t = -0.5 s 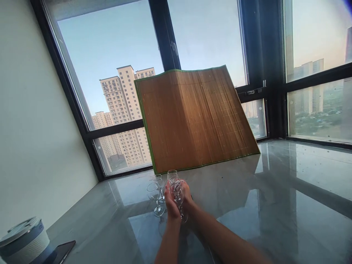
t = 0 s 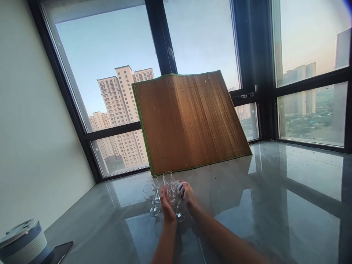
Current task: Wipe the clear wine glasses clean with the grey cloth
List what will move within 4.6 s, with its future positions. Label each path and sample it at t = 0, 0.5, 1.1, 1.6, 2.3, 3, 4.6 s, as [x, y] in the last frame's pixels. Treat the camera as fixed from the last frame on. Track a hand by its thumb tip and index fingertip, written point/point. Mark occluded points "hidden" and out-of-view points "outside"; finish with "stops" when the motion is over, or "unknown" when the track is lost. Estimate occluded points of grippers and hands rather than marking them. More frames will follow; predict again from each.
grey cloth: [181, 190] [182, 190] [195, 190] [195, 190] [190, 187] [195, 187] [192, 183]
clear wine glass: [175, 201] [174, 202] [174, 202] [174, 202] [173, 200] [192, 188] hidden
left hand: [162, 190]/[166, 183] [156, 216]/[153, 207] [170, 232]/[166, 227] unknown
right hand: [184, 182]/[181, 182] [184, 183]/[182, 185] [199, 187]/[202, 173] [199, 184]/[204, 174] [195, 193]/[189, 178] [196, 189]/[194, 178] [198, 184]/[191, 171]

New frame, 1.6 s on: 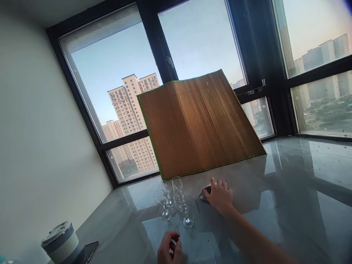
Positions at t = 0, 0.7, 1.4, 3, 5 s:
grey cloth: [205, 194] [200, 191] [205, 191] [200, 187] [206, 188]
clear wine glass: [183, 208] [183, 204] [200, 192] hidden [203, 193]
right hand: [208, 188]/[213, 178] [205, 197]/[199, 182] [206, 193]/[203, 182] [206, 189]/[199, 176] [211, 181]/[212, 166]

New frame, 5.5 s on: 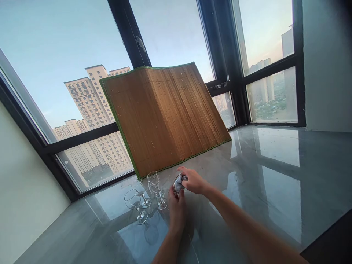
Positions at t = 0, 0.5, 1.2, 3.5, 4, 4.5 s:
grey cloth: [180, 183] [183, 187] [187, 187] [182, 179] [183, 175] [182, 169]
right hand: [185, 183]/[177, 171] [190, 187]/[183, 173] [192, 191]/[180, 176] [183, 185]/[178, 158] [181, 168]/[182, 158] [184, 175]/[184, 154]

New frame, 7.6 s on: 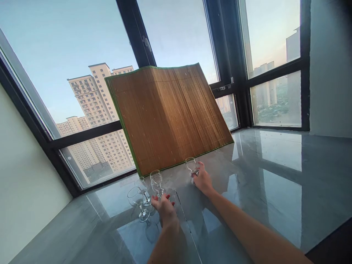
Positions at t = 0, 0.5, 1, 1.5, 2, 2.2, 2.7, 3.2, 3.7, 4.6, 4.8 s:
grey cloth: [195, 175] [203, 170] [185, 176] [184, 175] [183, 177] [184, 177] [181, 177] [181, 182] [179, 182] [181, 176] [182, 176]
clear wine glass: [159, 191] [160, 190] [173, 183] [178, 183] stops
left hand: [164, 193]/[155, 194] [167, 191]/[160, 190] [175, 187]/[170, 183] [182, 187]/[174, 180] [181, 186]/[173, 181] [182, 186]/[174, 180] [179, 185]/[171, 179] [180, 186]/[174, 180] stops
right hand: [196, 174]/[197, 163] [203, 167]/[207, 159] [184, 173]/[186, 163] [185, 171]/[184, 165] [187, 173]/[181, 170] [187, 173]/[181, 170] [185, 178]/[178, 170] [183, 180]/[177, 167] [183, 175]/[176, 170] [185, 167]/[183, 165] [186, 170]/[184, 160]

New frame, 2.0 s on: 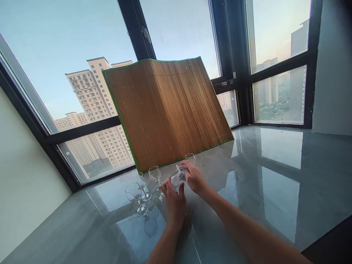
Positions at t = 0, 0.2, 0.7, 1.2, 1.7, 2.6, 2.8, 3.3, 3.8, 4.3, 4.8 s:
grey cloth: [181, 173] [182, 173] [180, 173] [179, 178] [178, 178] [180, 173] [181, 172] [176, 176] [179, 175] [176, 178] [179, 181]
left hand: [179, 183]/[172, 178] [180, 182]/[172, 176] [177, 181]/[169, 175] [179, 182]/[173, 176] [178, 181]/[172, 176] [178, 180]/[172, 176] [179, 180]/[172, 175] [176, 180]/[172, 176] [178, 180]/[171, 176] [175, 180]/[171, 177] [173, 180]/[174, 180]
right hand: [186, 169]/[180, 166] [186, 169]/[180, 166] [183, 174]/[177, 166] [181, 176]/[176, 163] [182, 171]/[175, 166] [184, 163]/[182, 161] [184, 166]/[183, 156] [183, 173]/[177, 167] [186, 171]/[182, 160] [184, 183]/[174, 168] [187, 189]/[173, 171]

